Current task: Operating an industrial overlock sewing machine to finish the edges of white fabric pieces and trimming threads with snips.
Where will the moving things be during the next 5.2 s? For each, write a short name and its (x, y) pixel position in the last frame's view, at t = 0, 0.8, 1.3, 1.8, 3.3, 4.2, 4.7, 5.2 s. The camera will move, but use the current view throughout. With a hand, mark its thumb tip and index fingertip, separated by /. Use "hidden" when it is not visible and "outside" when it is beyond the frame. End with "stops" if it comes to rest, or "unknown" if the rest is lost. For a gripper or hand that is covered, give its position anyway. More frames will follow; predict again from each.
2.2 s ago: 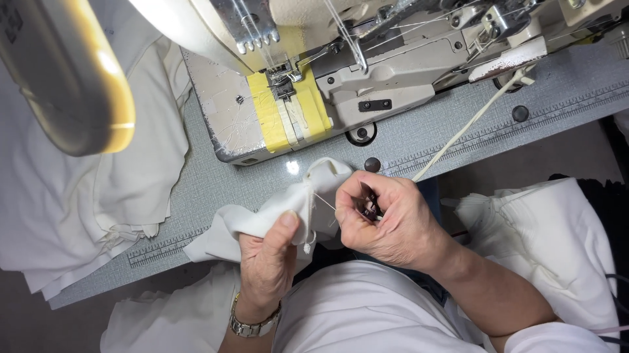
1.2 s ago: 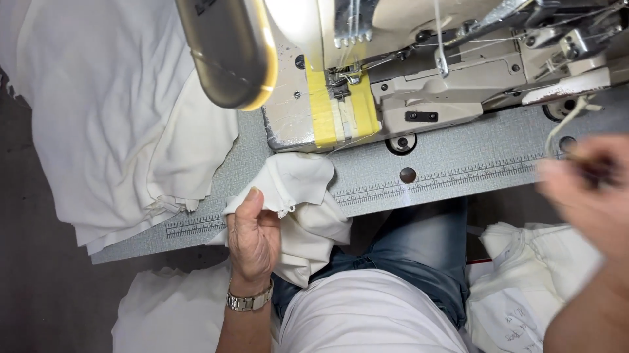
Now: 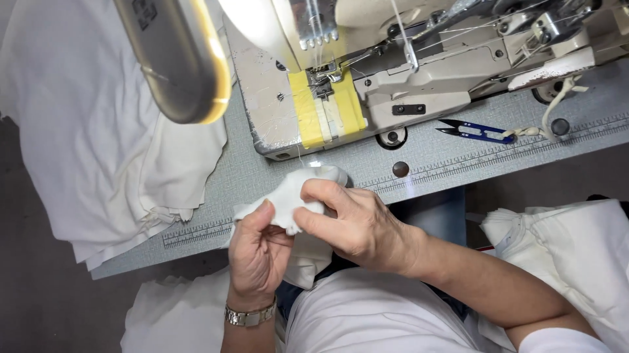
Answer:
white fabric piece with logo: (295, 211) (301, 217) (316, 216) (310, 226) (321, 227) (320, 225) (315, 230) (309, 253)
left hand: (267, 201)/(287, 183) (270, 197)/(290, 195) (301, 192)/(318, 216) (259, 201)/(290, 189) (316, 213)/(324, 215) (330, 216)/(325, 201) (294, 191)/(287, 190) (278, 213)/(293, 221)
right hand: (317, 210)/(304, 214) (343, 243)/(330, 240) (346, 283)/(341, 294) (336, 189)/(315, 180) (347, 213)/(347, 214) (347, 183)/(349, 196) (367, 285)/(342, 296) (306, 232)/(290, 207)

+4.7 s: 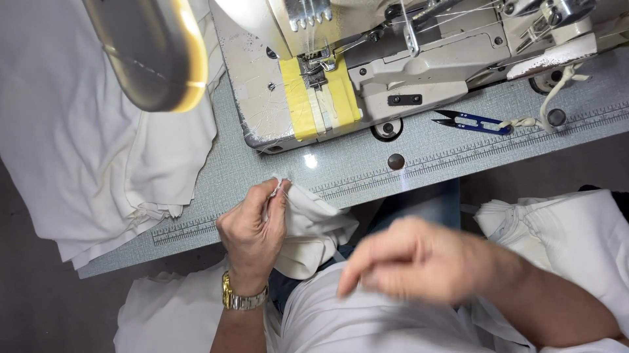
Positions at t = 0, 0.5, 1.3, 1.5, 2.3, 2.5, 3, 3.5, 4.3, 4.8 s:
white fabric piece with logo: (308, 227) (301, 251) (291, 273) (282, 284) (322, 160) (323, 171) (329, 166) (321, 173) stops
left hand: (286, 187)/(279, 186) (269, 211)/(284, 219) (280, 235)/(283, 231) (259, 261)/(247, 226) (283, 77)/(284, 76) (284, 81)/(284, 86) (286, 69)/(297, 65) (292, 83)/(292, 71) (279, 85)/(285, 84) (280, 80)/(292, 79)
right hand: (361, 284)/(336, 295) (298, 230)/(281, 204) (274, 242)/(282, 241) (265, 286)/(281, 273) (360, 85)/(363, 87) (366, 85)/(362, 90) (385, 76)/(386, 80) (388, 83)/(358, 79) (361, 80)/(373, 84) (354, 79)/(372, 86)

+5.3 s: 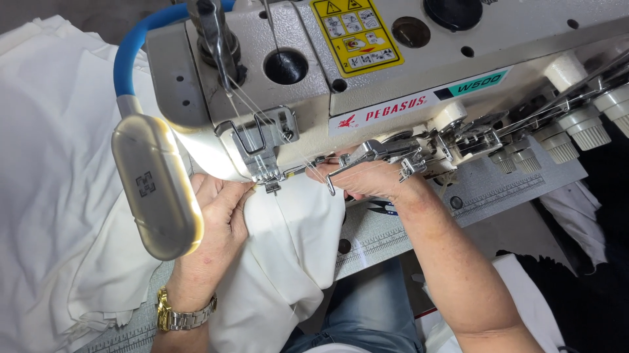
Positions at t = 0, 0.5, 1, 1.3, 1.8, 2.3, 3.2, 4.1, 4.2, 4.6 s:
white fabric piece with logo: (285, 255) (283, 257) (285, 254) (284, 251) (266, 265) (267, 266) (259, 263) (248, 269) (247, 270) (238, 263)
left hand: (246, 186)/(253, 186) (249, 182)/(252, 184) (244, 185)/(249, 186) (256, 218)/(199, 187) (195, 277)/(199, 283) (192, 270)/(194, 279) (189, 313)/(183, 285) outside/(152, 341) outside/(157, 342) (146, 313)/(134, 305)
right hand: (309, 174)/(314, 183) (303, 167)/(325, 183) (317, 180)/(328, 188) (333, 192)/(355, 209) (324, 227)/(301, 206) (314, 227)/(306, 216) (316, 231)/(306, 205) (336, 242)/(314, 224) (323, 237)/(302, 216) (301, 234)/(292, 220)

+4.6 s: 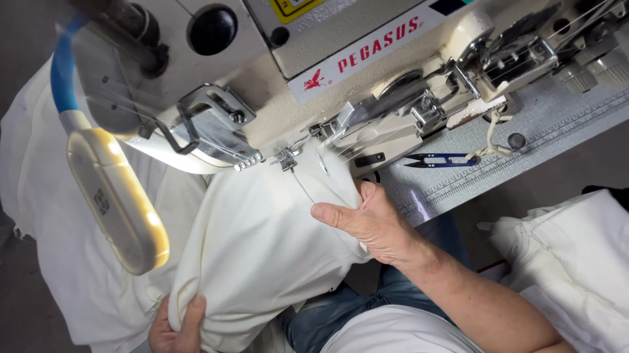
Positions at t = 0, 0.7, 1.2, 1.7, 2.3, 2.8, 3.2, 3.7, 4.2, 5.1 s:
white fabric piece with logo: (267, 245) (269, 224) (273, 228) (295, 235) (285, 242) (260, 235) (248, 220) (228, 199) (205, 200) (168, 204)
left hand: (201, 295)/(192, 289) (222, 123)/(234, 132) (227, 136)/(237, 139) (257, 276)/(228, 260) (217, 293)/(200, 292) (166, 257)/(139, 264) (107, 207)/(95, 205) (288, 213)/(306, 178) (270, 223)/(304, 172) (209, 141)/(195, 127)
right hand: (316, 212)/(308, 198) (311, 146)/(324, 112) (305, 139)/(316, 105) (362, 224)/(353, 220) (332, 217)/(323, 196) (336, 214)/(324, 200) (329, 204)/(361, 218) (332, 177)/(343, 198) (332, 152)/(345, 167) (461, 175)/(442, 151)

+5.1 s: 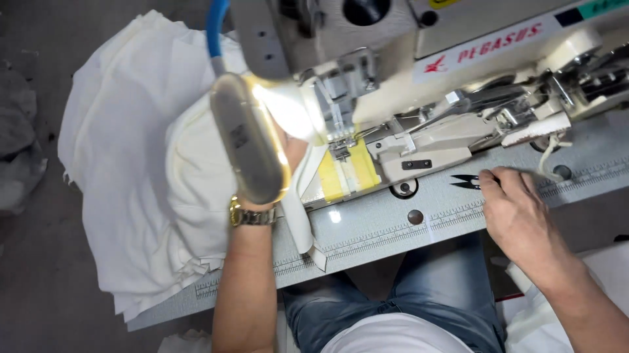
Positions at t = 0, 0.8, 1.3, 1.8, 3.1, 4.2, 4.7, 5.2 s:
blue thread snips: (476, 182) (341, 171) (339, 179) (425, 202) (448, 214) stops
white fabric piece with logo: (216, 176) (226, 186) (255, 181) (223, 189) outside outside outside outside
left hand: (263, 124)/(255, 109) (226, 150)/(253, 168) (230, 168)/(223, 176) (253, 175)/(256, 170) outside unknown
right hand: (497, 198)/(483, 172) (345, 189)/(357, 173) (348, 195)/(353, 186) (426, 209)/(421, 199) outside outside (290, 323)/(283, 334) outside

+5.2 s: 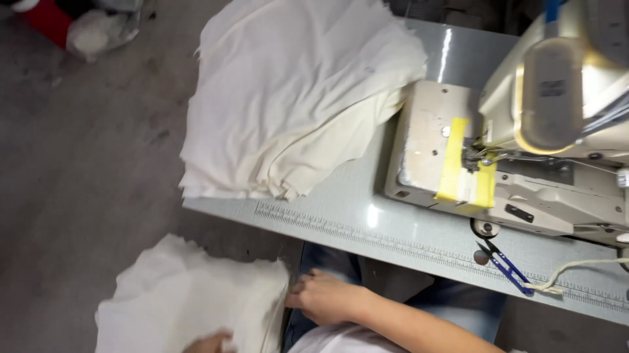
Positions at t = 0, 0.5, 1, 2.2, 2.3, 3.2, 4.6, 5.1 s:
white fabric piece with logo: (290, 93) (296, 85) (293, 81) (371, 273) (389, 267) (414, 291) (404, 220) (404, 228)
right hand: (305, 309)/(291, 309) (309, 203)/(312, 184) (285, 180)/(297, 165) (474, 223)/(467, 216) (462, 211)/(455, 202) (582, 304)/(555, 299) (493, 169)/(493, 172) (497, 164)/(504, 170)

